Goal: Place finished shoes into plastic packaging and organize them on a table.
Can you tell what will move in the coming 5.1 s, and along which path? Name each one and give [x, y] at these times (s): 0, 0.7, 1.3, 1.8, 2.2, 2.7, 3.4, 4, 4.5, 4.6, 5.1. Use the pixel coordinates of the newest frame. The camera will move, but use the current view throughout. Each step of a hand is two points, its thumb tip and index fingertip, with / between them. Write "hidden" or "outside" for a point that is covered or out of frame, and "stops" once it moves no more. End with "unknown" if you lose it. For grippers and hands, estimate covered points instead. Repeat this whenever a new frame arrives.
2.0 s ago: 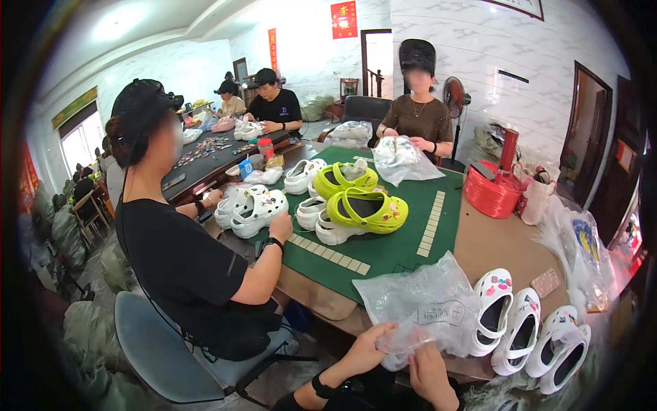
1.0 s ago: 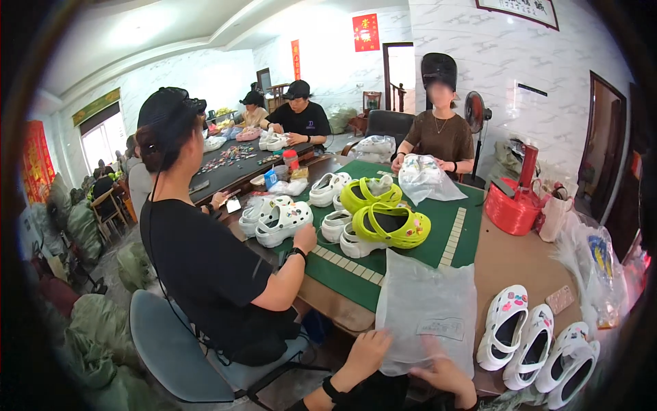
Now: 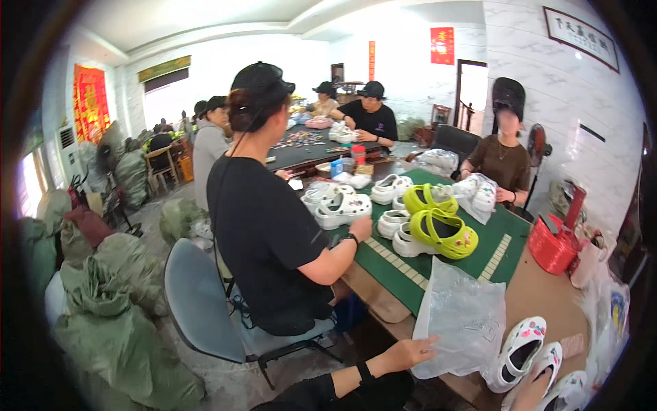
translucent plastic shoe bag: [461, 320] [460, 321] [460, 323] [469, 302] [477, 317] [473, 324] [475, 322] [472, 329] [468, 329] [469, 327] [474, 326]
pair of white clogs with pink heart charms: [526, 365] [527, 361] [534, 359] [464, 400] [433, 404] [442, 406] [485, 405] outside [433, 399] [436, 396] [454, 392]
left hand: [423, 355]/[430, 352] [421, 356]/[418, 354] [420, 358]/[419, 355] [444, 345]/[451, 327] [442, 364]/[464, 341] [431, 378]/[458, 362] [454, 354]/[460, 343] [434, 356]/[434, 350] [411, 349]/[415, 347] [411, 340]/[414, 340] [424, 358]/[428, 356]
right hand: [535, 370]/[542, 372] [523, 351]/[539, 355] [535, 363]/[536, 373] outside outside outside outside outside outside outside [457, 409]/outside

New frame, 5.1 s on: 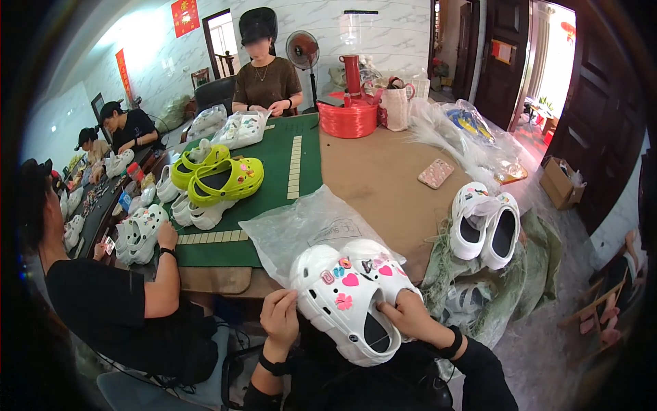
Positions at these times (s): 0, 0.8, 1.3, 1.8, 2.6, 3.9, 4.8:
translucent plastic shoe bag: [313, 234] [351, 218] [339, 217] [337, 219] [334, 225] [335, 229] [348, 230]
pair of white clogs with pink heart charms: [354, 298] [379, 269] [359, 267] [356, 268] [357, 267] [354, 270] [351, 263]
left hand: [294, 297]/[293, 293] [336, 296]/[337, 288] [324, 289]/[325, 277] [393, 326]/[386, 298] [394, 327]/[390, 304] [382, 323]/[378, 310] [370, 306]/[367, 288]
right hand: [378, 306]/[392, 309] [385, 284]/[398, 293] [363, 278]/[378, 280] [362, 282]/[377, 276] [409, 301]/[396, 295] [412, 259]/[414, 244] [412, 278]/[416, 278]

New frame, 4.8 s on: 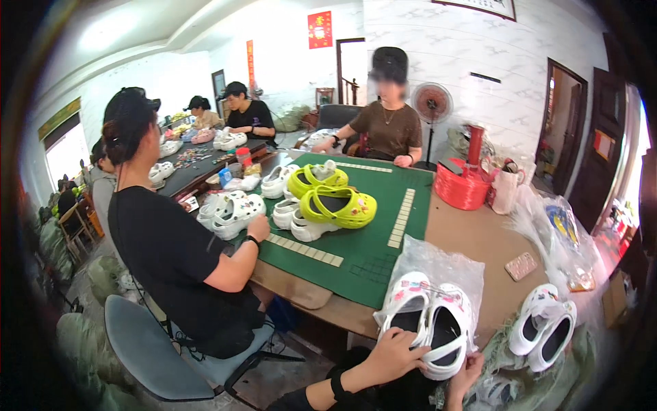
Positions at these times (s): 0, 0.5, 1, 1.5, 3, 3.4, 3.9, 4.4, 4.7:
pair of white clogs with pink heart charms: [426, 323] [431, 320] [431, 318] [429, 314] [435, 311] [434, 313] [435, 311] [434, 298] [437, 295]
left hand: [423, 365]/[429, 349] [424, 370]/[427, 354] [424, 370]/[428, 354] [427, 368]/[431, 352] [390, 326]/[383, 315] [386, 322]/[382, 320] [382, 327]/[381, 322] [376, 328]/[379, 324] [371, 328]/[375, 324]
right hand: [464, 355]/[468, 356] [465, 352]/[474, 341] [473, 341]/[480, 326] [464, 341]/[468, 335] [443, 353]/[455, 356] [434, 357]/[446, 358] [404, 361]/[413, 361] [397, 327]/[405, 320] [393, 331]/[403, 318]

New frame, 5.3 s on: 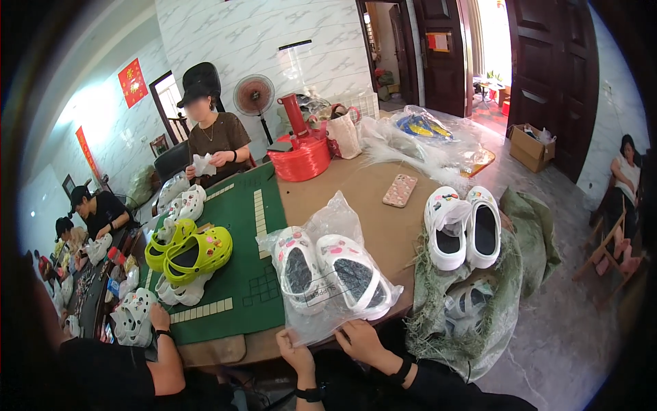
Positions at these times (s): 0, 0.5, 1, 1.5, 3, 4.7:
left hand: [292, 331]/[293, 330] [289, 329]/[292, 329] [283, 329]/[288, 329] [277, 330]/[279, 330] [371, 311]/[343, 300] [366, 312]/[344, 297]
right hand: [336, 333]/[338, 324] [336, 326]/[339, 303] [363, 330]/[358, 321] [374, 329]/[372, 297] [386, 293]/[389, 281] [402, 289]/[405, 292]

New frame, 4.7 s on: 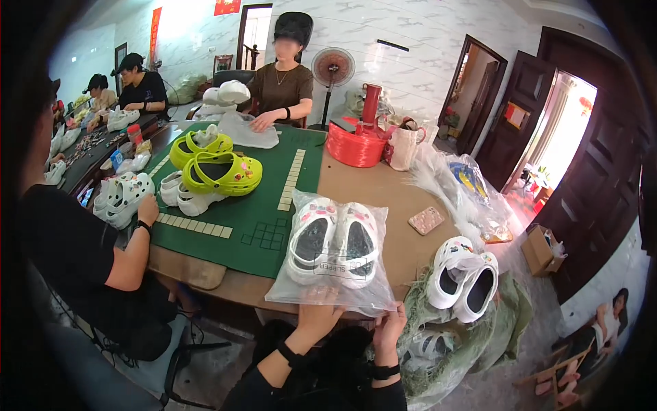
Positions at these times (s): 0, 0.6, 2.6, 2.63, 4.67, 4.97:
translucent plastic shoe bag: [334, 252] [343, 274] [344, 274] [340, 274] [345, 271] [338, 267]
pair of white clogs with pink heart charms: [335, 244] [340, 258] [344, 269] [341, 269] [347, 272] [339, 270]
left hand: [348, 306]/[337, 283] [300, 342]/[308, 337] outside outside [215, 298]/[231, 292] [148, 196]/[148, 192]
right hand: [388, 302]/[389, 306] [416, 310]/[415, 308] [349, 318]/[352, 315] [348, 317]/[351, 315] [331, 313]/[337, 314] [327, 315]/[335, 312]

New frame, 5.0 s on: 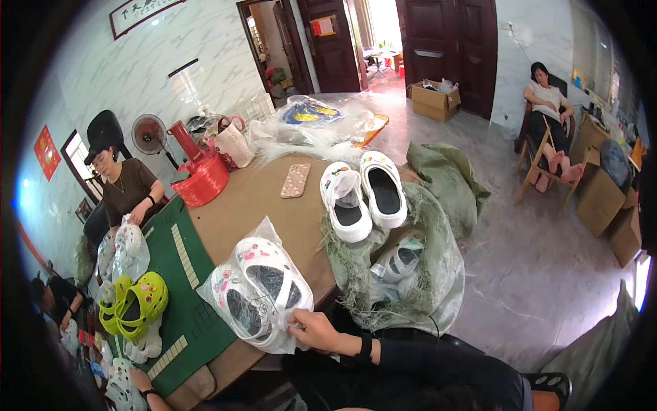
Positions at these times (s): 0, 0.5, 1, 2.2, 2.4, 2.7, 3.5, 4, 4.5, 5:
translucent plastic shoe bag: [258, 291] [253, 296] [259, 295] [254, 305] [260, 311] [283, 332] [408, 287] [401, 285] [417, 286] [411, 287]
pair of white clogs with pink heart charms: [261, 292] [254, 293] [261, 292] [255, 302] [261, 309] [280, 328] [406, 290] [401, 285] [414, 284] [408, 287]
left hand: [135, 370]/[132, 368] outside unknown
right hand: [290, 329]/[293, 321] [292, 329]/[295, 324] [298, 325]/[301, 319] [283, 334]/[289, 329] [289, 325]/[299, 325] [336, 314]/[329, 309] [456, 230]/[450, 234] [405, 273]/[412, 260] [419, 272]/[444, 243] [417, 292]/[435, 263]

